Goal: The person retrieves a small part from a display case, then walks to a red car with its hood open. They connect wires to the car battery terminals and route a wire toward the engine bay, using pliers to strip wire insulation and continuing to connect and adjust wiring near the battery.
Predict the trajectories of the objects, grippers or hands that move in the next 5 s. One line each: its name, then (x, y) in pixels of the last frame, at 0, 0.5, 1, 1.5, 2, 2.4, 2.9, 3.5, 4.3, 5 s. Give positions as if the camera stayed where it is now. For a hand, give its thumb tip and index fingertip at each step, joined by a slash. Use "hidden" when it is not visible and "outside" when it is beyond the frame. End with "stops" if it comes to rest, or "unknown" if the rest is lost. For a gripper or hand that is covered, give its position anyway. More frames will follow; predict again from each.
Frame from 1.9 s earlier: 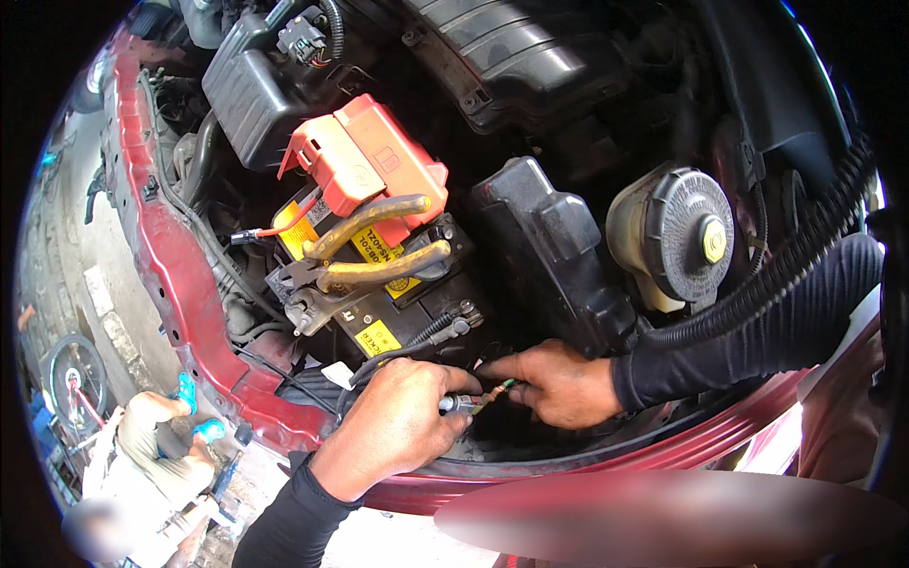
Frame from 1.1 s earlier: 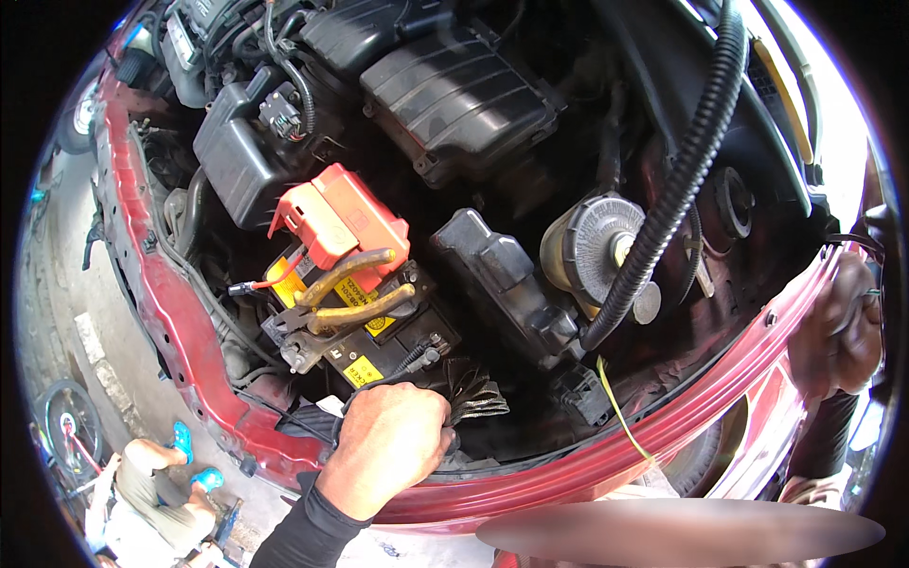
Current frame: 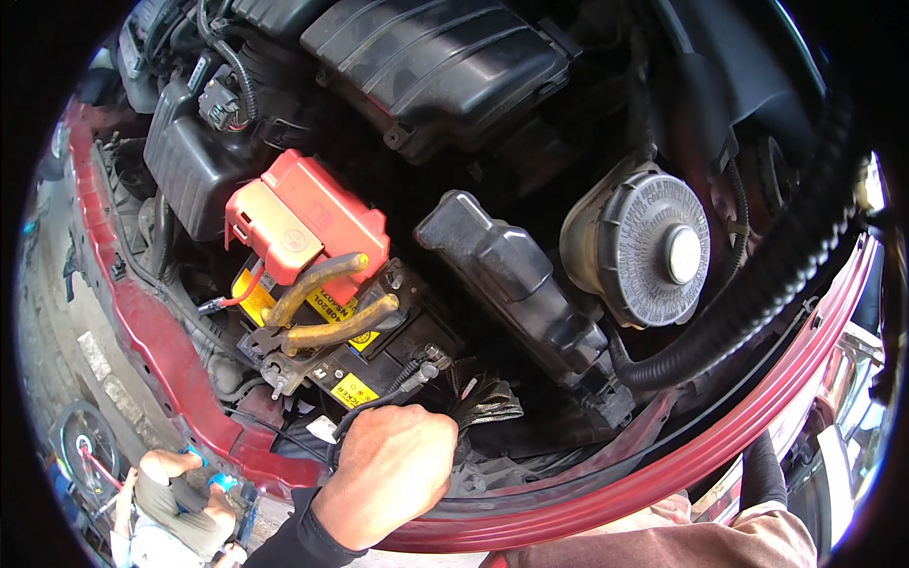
grey bulb socket with connector: hidden hidden hidden hidden (430, 460) (424, 429) (466, 452) (422, 446) (407, 453) (404, 460)
left hand: (440, 457)/(427, 453) (438, 463)/(435, 447) (403, 472)/(416, 435) (395, 461)/(416, 449) (404, 457)/(430, 429) (422, 458)/(407, 456) (449, 482)/(452, 446) (408, 462)/(429, 440) (409, 473)/(417, 448) (417, 478)/(421, 447)
right hand: (705, 413)/(703, 413) (688, 438)/(679, 421) (521, 550)/(491, 522) (446, 464)/(436, 453) (434, 457)/(442, 434) (430, 468)/(453, 448) (487, 458)/(451, 442) (464, 450)/(456, 437) (453, 447)/(438, 429) (441, 460)/(434, 435)

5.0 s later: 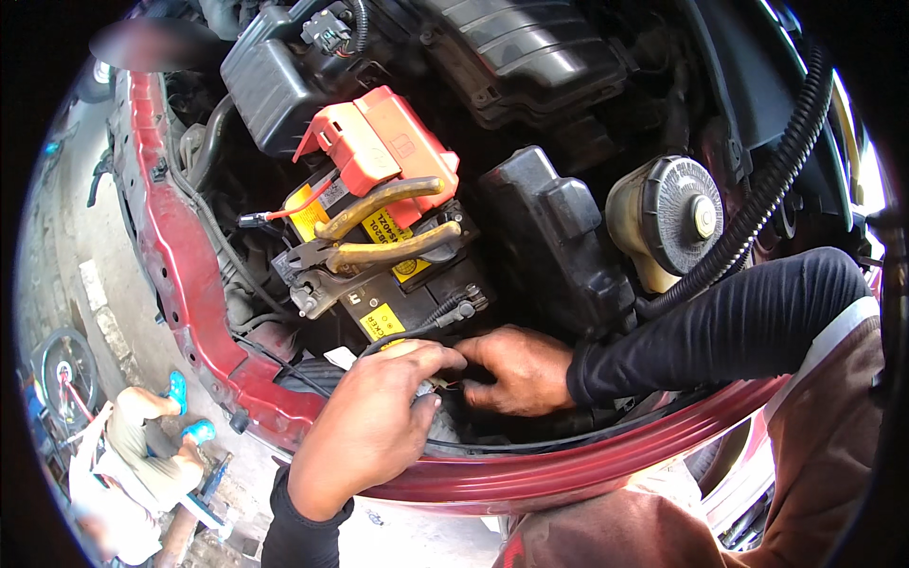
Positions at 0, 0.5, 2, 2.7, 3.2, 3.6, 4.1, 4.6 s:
grey bulb socket with connector: (428, 388) hidden (442, 369) (443, 373) (443, 371) (445, 372) (441, 374) (397, 409)
left hand: (443, 401)/(452, 370) (449, 391)/(448, 379) (441, 392)/(427, 362) (444, 397)/(431, 362) (446, 393)/(435, 359) (449, 393)/(439, 363) (433, 398)/(420, 357) (333, 444)/(309, 402)
right hand: (461, 396)/(456, 375) (476, 387)/(461, 371) (480, 371)/(472, 371) (480, 377)/(472, 374) (481, 381)/(473, 372) (475, 384)/(451, 363) (471, 384)/(450, 370) (479, 407)/(456, 351)

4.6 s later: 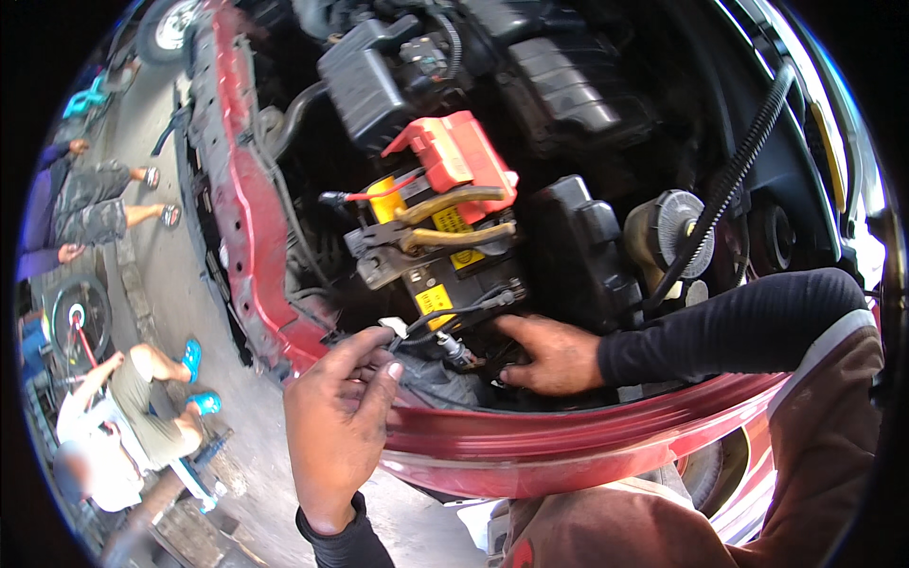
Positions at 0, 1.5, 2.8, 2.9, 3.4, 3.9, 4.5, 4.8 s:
thin green-yellow wire: hidden (407, 470) outside outside outside outside outside outside
flat wire stripper with yellow handles: hidden hidden hidden (783, 83) (783, 83) (783, 83) (783, 83) (777, 65)
left hand: (396, 372)/(382, 336) (504, 508)/(508, 503) outside outside outside outside outside outside
right hand: (509, 376)/(494, 331) (435, 464)/(436, 458) outside outside outside outside unknown

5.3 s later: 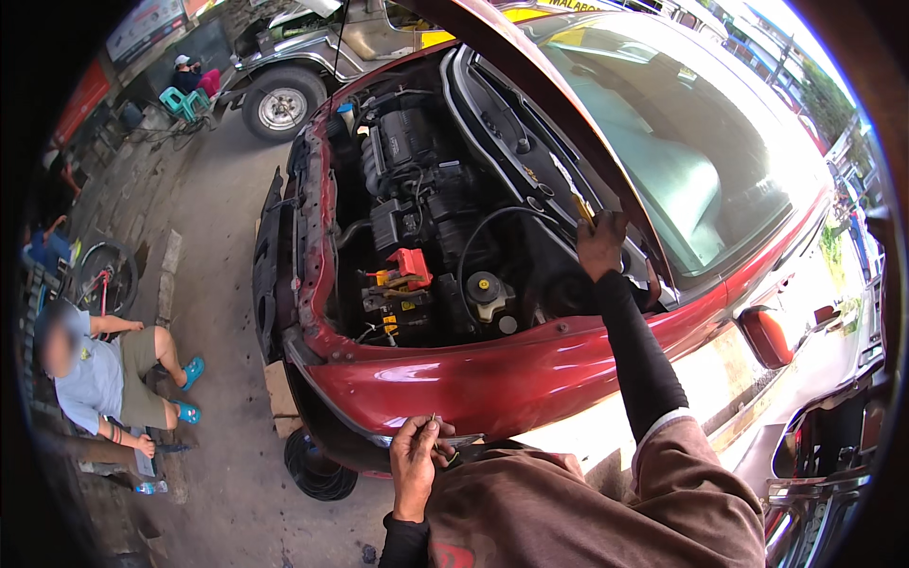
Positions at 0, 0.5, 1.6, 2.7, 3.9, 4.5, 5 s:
thin green-yellow wire: (432, 420) (451, 424) (402, 521) (453, 526) hidden (437, 462) (455, 452)
flat wire stripper with yellow handles: (579, 206) (478, 401) (427, 492) (474, 491) (593, 370) (563, 210) (558, 209)
left hand: (433, 422)/(440, 422) (441, 415)/(452, 415) (419, 523)/(421, 512) (462, 524)/(456, 519) (450, 515)/(453, 506) (447, 460)/(444, 455) (455, 444)/(454, 441)
right hand: (583, 223)/(596, 215) (508, 430)/(484, 438) (462, 526)/(455, 504) (480, 539)/(496, 527) (585, 421)/(588, 430) (565, 239)/(581, 228) (560, 232)/(573, 223)

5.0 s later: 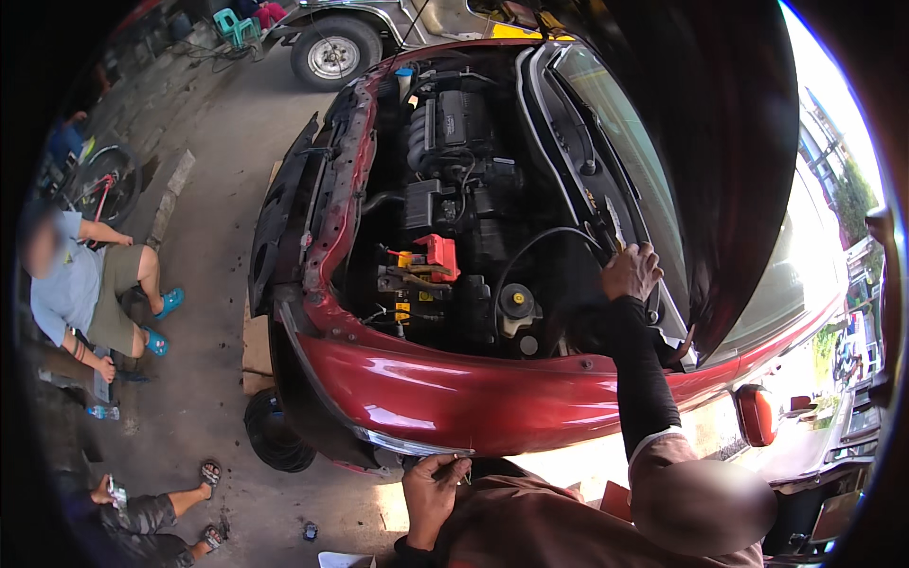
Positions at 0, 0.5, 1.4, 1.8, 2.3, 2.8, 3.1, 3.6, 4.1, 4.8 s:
thin green-yellow wire: (463, 469) hidden hidden hidden (461, 355) (427, 318) (425, 329) (479, 360) (471, 380) (469, 387)
flat wire stripper with yellow handles: (614, 234) (615, 258) (615, 258) (615, 258) (615, 258) (615, 258) (615, 258) (615, 258) hidden hidden
left hand: (466, 460)/(464, 457) (451, 428)/(452, 426) (414, 563)/(412, 559) outside (397, 356)/(397, 352) (403, 306)/(408, 302) (418, 330)/(426, 316) (410, 306)/(412, 300) (414, 318)/(418, 317) (418, 324)/(425, 318)
right hand: (616, 259)/(629, 253) (520, 372)/(517, 350) (593, 518)/(589, 514) (601, 475)/(586, 474) (463, 355)/(454, 359) (425, 320)/(420, 319) (429, 333)/(430, 338) (437, 332)/(437, 336) (433, 339)/(430, 346) (431, 348)/(423, 354)

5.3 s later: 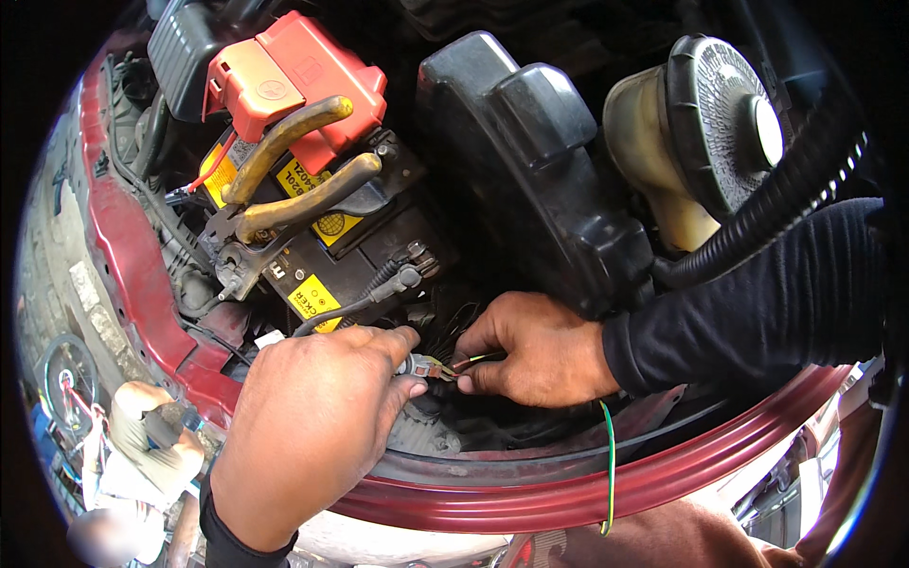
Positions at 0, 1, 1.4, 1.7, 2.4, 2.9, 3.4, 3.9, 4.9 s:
grey bulb socket with connector: (418, 366) (398, 372) (398, 371) (401, 369) (409, 374) (411, 368) (413, 371) (418, 362) (423, 358)
thin green-yellow wire: (611, 440) (589, 443) (584, 441) (587, 440) (607, 446) (595, 448) stops
right hand: (457, 382)/(459, 376) (452, 372)/(461, 359) (454, 372)/(464, 358) (454, 374)/(465, 361) (454, 396)/(445, 359) (436, 396)/(447, 357) (429, 400)/(438, 353) (426, 393)/(440, 350) (422, 396)/(435, 348)

